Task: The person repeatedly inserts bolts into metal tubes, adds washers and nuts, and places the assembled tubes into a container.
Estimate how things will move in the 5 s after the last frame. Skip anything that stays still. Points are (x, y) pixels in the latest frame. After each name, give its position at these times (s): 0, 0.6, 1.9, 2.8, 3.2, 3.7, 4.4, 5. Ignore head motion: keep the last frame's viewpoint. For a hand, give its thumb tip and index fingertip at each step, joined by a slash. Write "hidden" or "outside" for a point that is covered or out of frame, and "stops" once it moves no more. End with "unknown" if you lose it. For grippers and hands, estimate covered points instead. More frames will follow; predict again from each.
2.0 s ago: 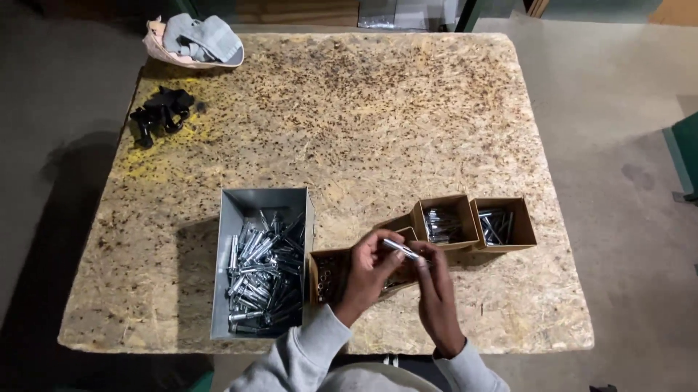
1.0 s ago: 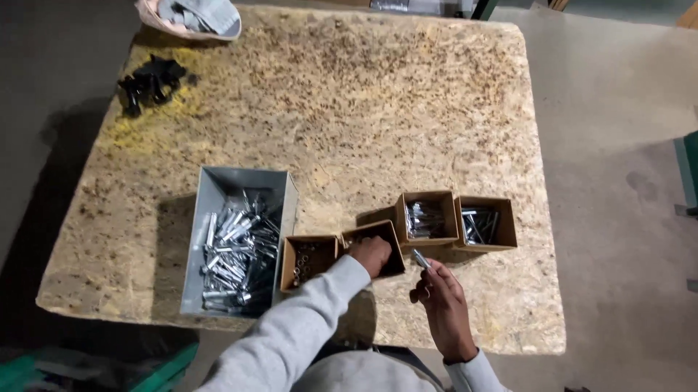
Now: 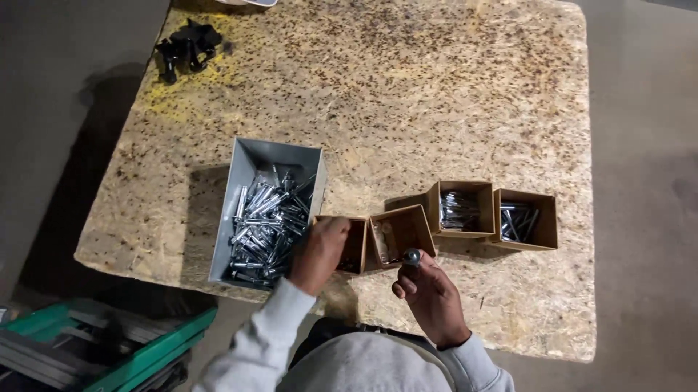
silver metal tube with bolt: (412, 259) (407, 253) (377, 251) (366, 256) (366, 257) (365, 259) (354, 257) (323, 268)
metal washer: (411, 257) (407, 251) (361, 251) (351, 252) (351, 254) hidden hidden hidden
left hand: (344, 233)/(350, 228) (346, 257)/(350, 259) (358, 247)/(358, 249) (346, 247)/(348, 248) (347, 245)/(347, 247) (351, 260)/(358, 257) (330, 261)/(343, 265) (314, 270)/(313, 264)
right hand: (420, 263)/(412, 263) (417, 259)/(410, 255) (389, 254)/(377, 251) (378, 261)/(366, 257) (380, 265)/(371, 256) (377, 257)/(365, 256) (363, 258)/(353, 265) (339, 269)/(328, 281)

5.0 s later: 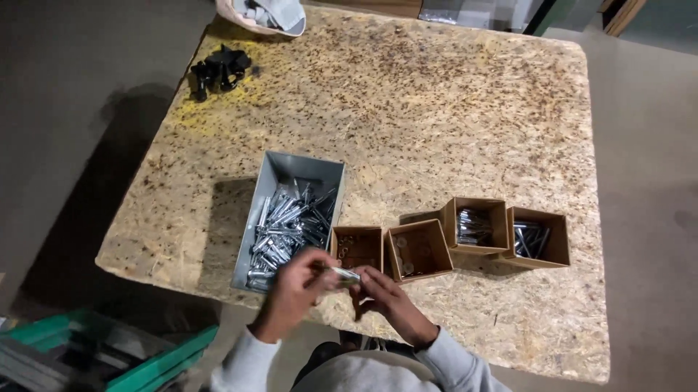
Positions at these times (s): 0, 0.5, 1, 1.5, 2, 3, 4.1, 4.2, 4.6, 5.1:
silver metal tube: hidden hidden hidden (481, 216) (487, 245) (475, 289) (458, 287) (456, 288) (450, 295) (435, 292)
metal washer: hidden hidden hidden hidden hidden hidden (466, 290) (467, 292) (456, 297) (435, 292)
left hand: (337, 276)/(335, 271) (351, 235)/(354, 236) (461, 231)/(473, 217) (477, 227)/(476, 216) (490, 253)/(488, 245) (394, 249)/(401, 250) (468, 285)/(465, 282) (469, 288)/(468, 287) (466, 294)/(464, 294) (351, 246)/(352, 253)
right hand: (361, 276)/(349, 288) (523, 247)/(524, 234) (499, 241)/(506, 234) (510, 242)/(516, 216) (528, 233)/(552, 211) (485, 287)/(481, 275) (466, 288)/(460, 274) (465, 288)/(459, 274) (456, 291)/(445, 276) (442, 290)/(430, 277)

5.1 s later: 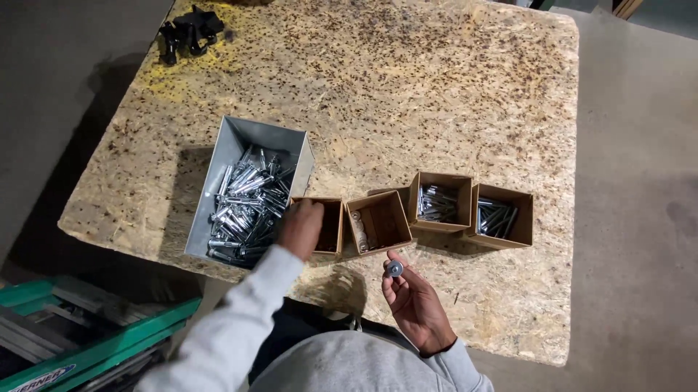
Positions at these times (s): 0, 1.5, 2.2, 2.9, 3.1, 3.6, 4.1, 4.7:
silver metal tube: (394, 269) (394, 258) (406, 258) (412, 260) (417, 264) (412, 272) (397, 266) (377, 265)
left hand: (316, 220)/(316, 227) (384, 250)/(392, 251) (388, 256)/(388, 253) (390, 256)/(391, 256) (396, 263)/(396, 261) (392, 278)/(393, 264) (375, 271)/(376, 272) (362, 260)/(364, 256)
right hand: (400, 268)/(391, 254) (401, 266)/(403, 251) (409, 264)/(417, 252) (421, 266)/(430, 251) (423, 270)/(432, 256) (418, 276)/(424, 261) (407, 270)/(406, 257) (402, 256)/(387, 286)

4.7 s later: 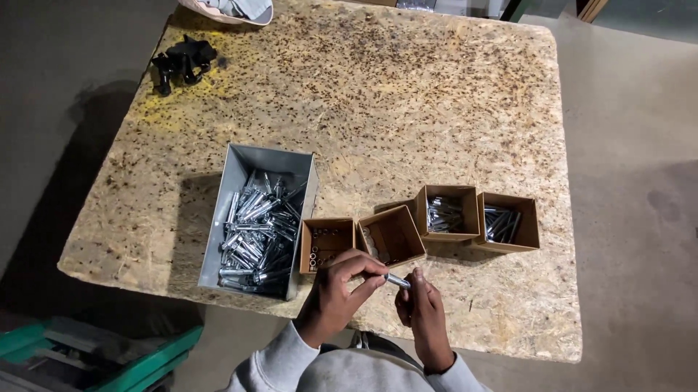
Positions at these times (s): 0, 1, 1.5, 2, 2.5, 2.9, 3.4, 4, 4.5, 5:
silver metal tube: (397, 281) (390, 278) (381, 270) (358, 272) (214, 234) hidden hidden hidden hidden hidden
silver metal tube: hidden hidden hidden hidden hidden hidden hidden hidden (447, 215) (457, 233)
steel bolt: hidden hidden hidden hidden hidden hidden hidden (518, 213) (493, 209) hidden
metal washer: hidden (380, 276) (371, 267) (346, 270) hidden hidden hidden hidden hidden hidden
left hand: (384, 278)/(385, 274) (364, 279)/(394, 260) (362, 276)/(374, 261) (341, 269)/(341, 265) (216, 240)/(221, 230) (391, 244)/(398, 223) (443, 218)/(446, 220) (465, 212)/(462, 209) (466, 218)/(466, 208) (458, 245)/(468, 215)
right hand: (418, 269)/(406, 300) (404, 268)/(387, 287) (393, 263)/(390, 289) (372, 260)/(371, 294) (450, 243)/(440, 228) (495, 215)/(500, 201) (489, 215)/(488, 210) (534, 210)/(542, 206) (510, 206)/(518, 201) (468, 237)/(457, 223)

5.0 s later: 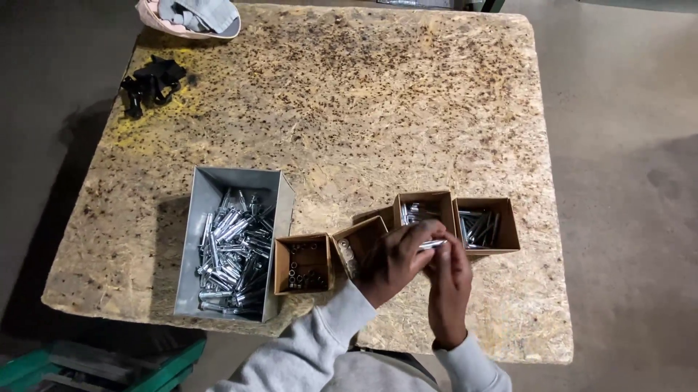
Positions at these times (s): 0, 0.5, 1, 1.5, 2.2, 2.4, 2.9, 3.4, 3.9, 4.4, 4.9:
silver metal tube: (432, 244) (444, 270) (433, 268) (420, 268) (388, 274) (386, 275) (372, 276) (345, 269) stops
metal washer: hidden hidden hidden (404, 263) (387, 272) (386, 273) (362, 273) (335, 268) (331, 273) (327, 271) hidden
left hand: (435, 256)/(440, 227) (371, 257)/(372, 264) (375, 242)/(381, 245) (400, 266)/(406, 256) (318, 252)/(316, 259) (319, 254)/(326, 264) (333, 279)/(333, 275) (324, 268)/(326, 264) (324, 277)/(326, 271) (330, 295)/(326, 264) (324, 271)/(318, 256)
right hand: (444, 247)/(433, 233) (457, 269)/(445, 261) (445, 270)/(436, 261) (441, 272)/(433, 261) (400, 276)/(394, 265) (398, 278)/(391, 269) (385, 277)/(380, 267) (363, 269)/(359, 259) (362, 269)/(356, 260) (360, 269)/(351, 264) (359, 267)/(350, 261)

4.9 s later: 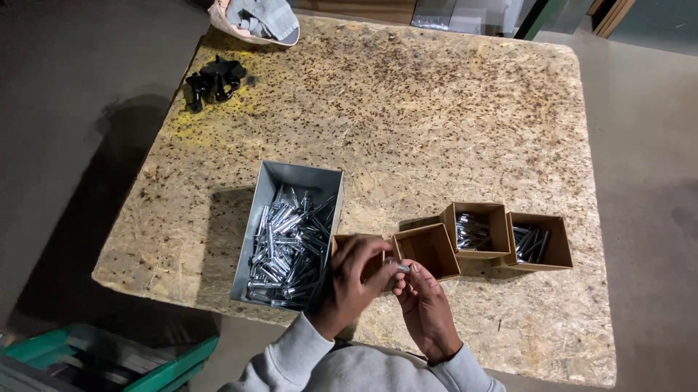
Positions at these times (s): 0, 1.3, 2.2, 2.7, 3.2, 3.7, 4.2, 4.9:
silver metal tube: (401, 269) (258, 261) hidden hidden hidden hidden hidden hidden
silver metal tube: hidden hidden hidden (480, 230) (455, 258) (464, 278) (470, 294) (447, 296)
steel bolt: hidden hidden hidden (514, 249) (485, 268) hidden hidden hidden
small cardboard box of bolts: (539, 242) (539, 242) (525, 246) (535, 243) (552, 245) stops
left hand: (395, 265)/(387, 251) (261, 258)/(260, 254) (458, 230)/(459, 238) (481, 234)/(485, 220) (471, 263)/(473, 252) (464, 279)/(469, 262) (406, 257)/(408, 265) (457, 281)/(457, 279)
right hand: (413, 268)/(403, 262) (545, 243)/(538, 235) (509, 244)/(512, 247) (503, 250)/(498, 242) (505, 277)/(484, 265) (456, 294)/(444, 281) (474, 297)/(473, 302) (451, 290)/(448, 287)

